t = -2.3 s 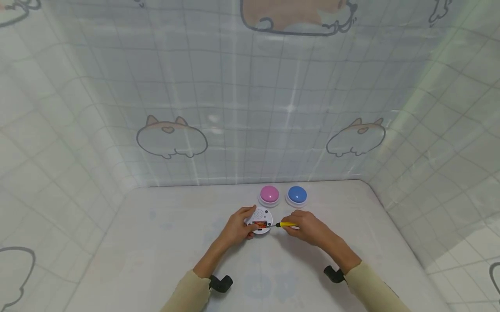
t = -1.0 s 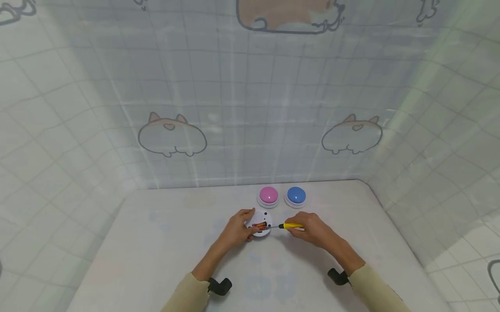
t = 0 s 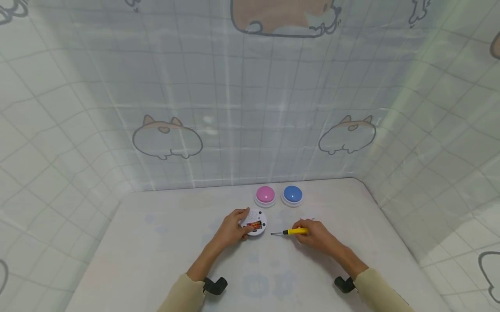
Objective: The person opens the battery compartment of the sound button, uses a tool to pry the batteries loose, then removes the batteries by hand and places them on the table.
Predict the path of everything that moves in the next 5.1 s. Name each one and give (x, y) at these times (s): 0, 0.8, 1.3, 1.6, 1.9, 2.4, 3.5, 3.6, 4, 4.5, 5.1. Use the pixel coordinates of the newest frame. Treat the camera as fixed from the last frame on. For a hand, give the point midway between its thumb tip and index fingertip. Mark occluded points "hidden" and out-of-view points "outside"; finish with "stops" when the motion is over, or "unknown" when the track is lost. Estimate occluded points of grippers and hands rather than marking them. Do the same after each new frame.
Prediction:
orange and black battery: (254, 224) (254, 224) (254, 224) (254, 224) (254, 224) (254, 225) (274, 221) (280, 220) (302, 220) (316, 220) (322, 222)
right hand: (288, 237) (287, 242) (285, 238) (276, 230) (262, 225) (255, 226) (271, 222) (276, 222) (300, 223) (315, 222) (322, 224)

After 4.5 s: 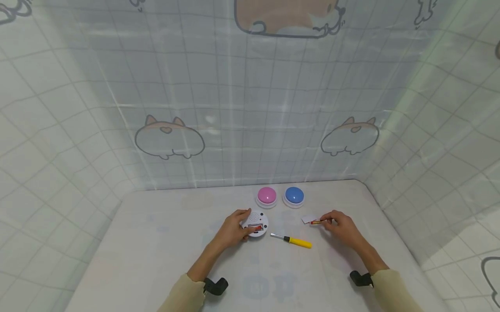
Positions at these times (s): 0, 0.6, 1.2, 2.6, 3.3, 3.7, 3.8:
right hand: (317, 224) (323, 226) (325, 226) (260, 229) (254, 233) stops

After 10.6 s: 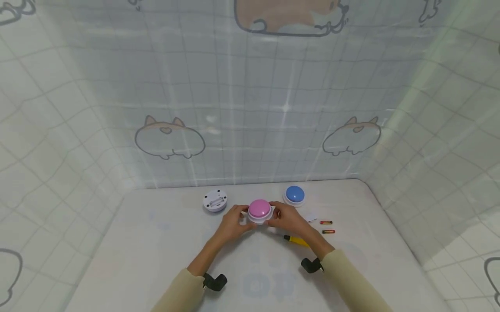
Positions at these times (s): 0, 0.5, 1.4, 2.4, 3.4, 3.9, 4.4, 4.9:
pink and white sound button: (259, 211) (258, 219) (259, 224) (257, 226) (256, 227) (254, 230) stops
left hand: (246, 217) (244, 227) (241, 226) (240, 226) (241, 228) (244, 233) stops
right hand: (259, 215) (259, 223) (261, 227) (258, 224) (254, 221) (253, 223) (252, 231) (253, 234)

